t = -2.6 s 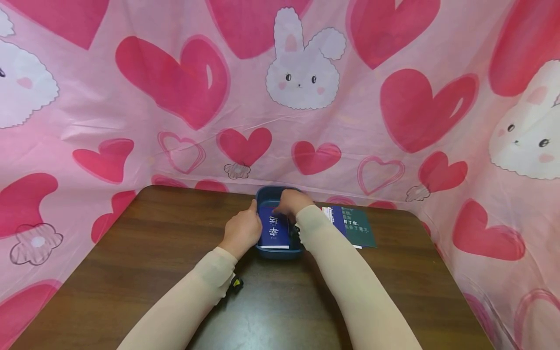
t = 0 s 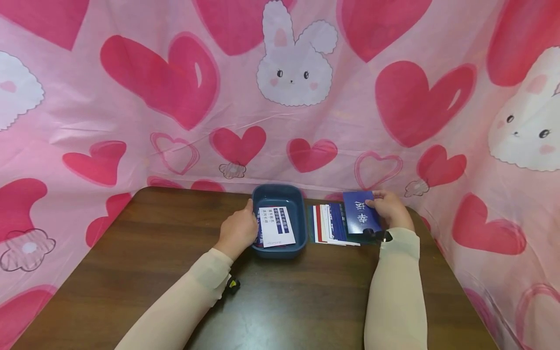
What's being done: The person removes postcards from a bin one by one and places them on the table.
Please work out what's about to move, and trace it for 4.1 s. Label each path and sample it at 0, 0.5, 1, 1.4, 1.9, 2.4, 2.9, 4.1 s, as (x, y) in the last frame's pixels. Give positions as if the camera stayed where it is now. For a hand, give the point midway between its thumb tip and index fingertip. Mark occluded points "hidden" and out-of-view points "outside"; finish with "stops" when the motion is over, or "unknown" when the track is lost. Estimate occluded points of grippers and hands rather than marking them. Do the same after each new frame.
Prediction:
blue postcard with two large characters: (361, 212) (359, 221) (358, 223) (355, 223) (349, 225) stops
right hand: (371, 199) (367, 211) (369, 215) (369, 213) (350, 195) (320, 190) (281, 195) (277, 213)

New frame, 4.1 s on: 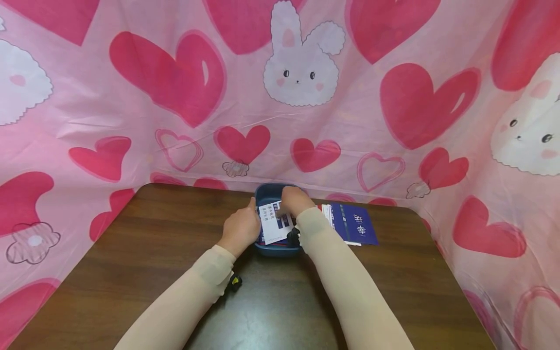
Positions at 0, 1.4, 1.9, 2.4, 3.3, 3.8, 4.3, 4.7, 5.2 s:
white postcard with blue text strips: (277, 222) (322, 196) (357, 203) (366, 216) (363, 223) stops
right hand: (280, 212) (325, 185) (364, 194) (373, 209) (370, 220) (370, 220) (370, 218) (347, 201) (305, 198)

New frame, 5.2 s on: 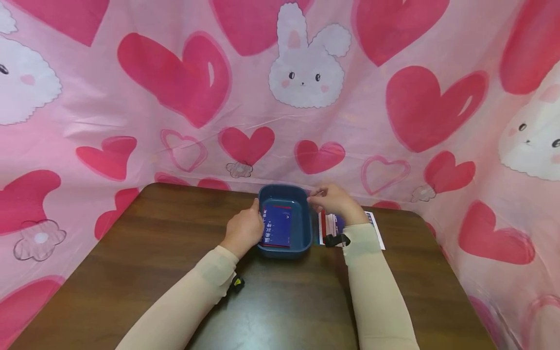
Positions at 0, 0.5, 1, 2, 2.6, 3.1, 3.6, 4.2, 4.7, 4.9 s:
blue postcard with two lines of text: (277, 227) (277, 226) (277, 227) (295, 208) (324, 199) (355, 201) (370, 218) (370, 227) stops
right hand: (309, 200) (283, 208) (277, 216) (299, 196) (331, 189) (365, 192) (379, 212) (380, 223) stops

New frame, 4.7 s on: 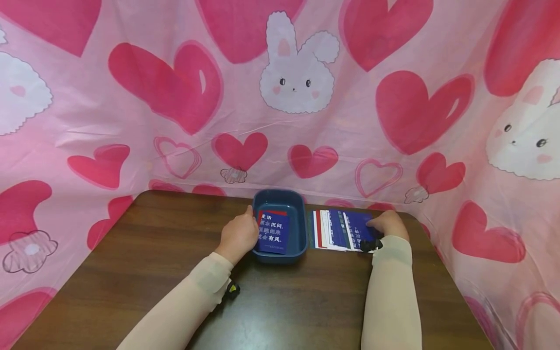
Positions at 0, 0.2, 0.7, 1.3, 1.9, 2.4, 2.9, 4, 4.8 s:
blue postcard with four lines of text: (273, 233) (273, 233) (273, 233) (273, 233) (273, 233) (273, 234) (273, 235) (277, 229) (292, 208)
right hand: (376, 226) (376, 226) (374, 219) (339, 199) (291, 201) (274, 217) (271, 220) (281, 212) (297, 196)

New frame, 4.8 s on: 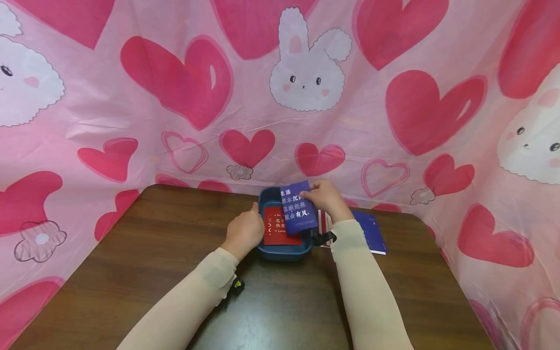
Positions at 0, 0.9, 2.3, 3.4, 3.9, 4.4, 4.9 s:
blue postcard with four lines of text: (298, 206) (373, 212) (371, 231) stops
right hand: (303, 195) (378, 202) (381, 226) (311, 200) (288, 212) (278, 220) (276, 221)

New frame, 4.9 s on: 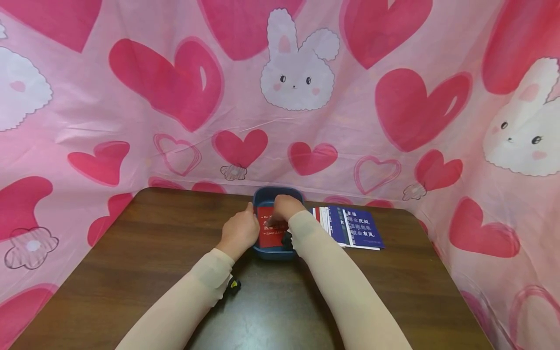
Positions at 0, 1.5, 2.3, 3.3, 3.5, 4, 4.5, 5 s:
red Be Myself Love Life postcard: (275, 226) (327, 196) (375, 208) (368, 225) (368, 225) (369, 226) (364, 225) (364, 225)
right hand: (270, 221) (333, 185) (386, 198) (378, 222) (379, 222) (377, 219) (328, 197) (280, 202)

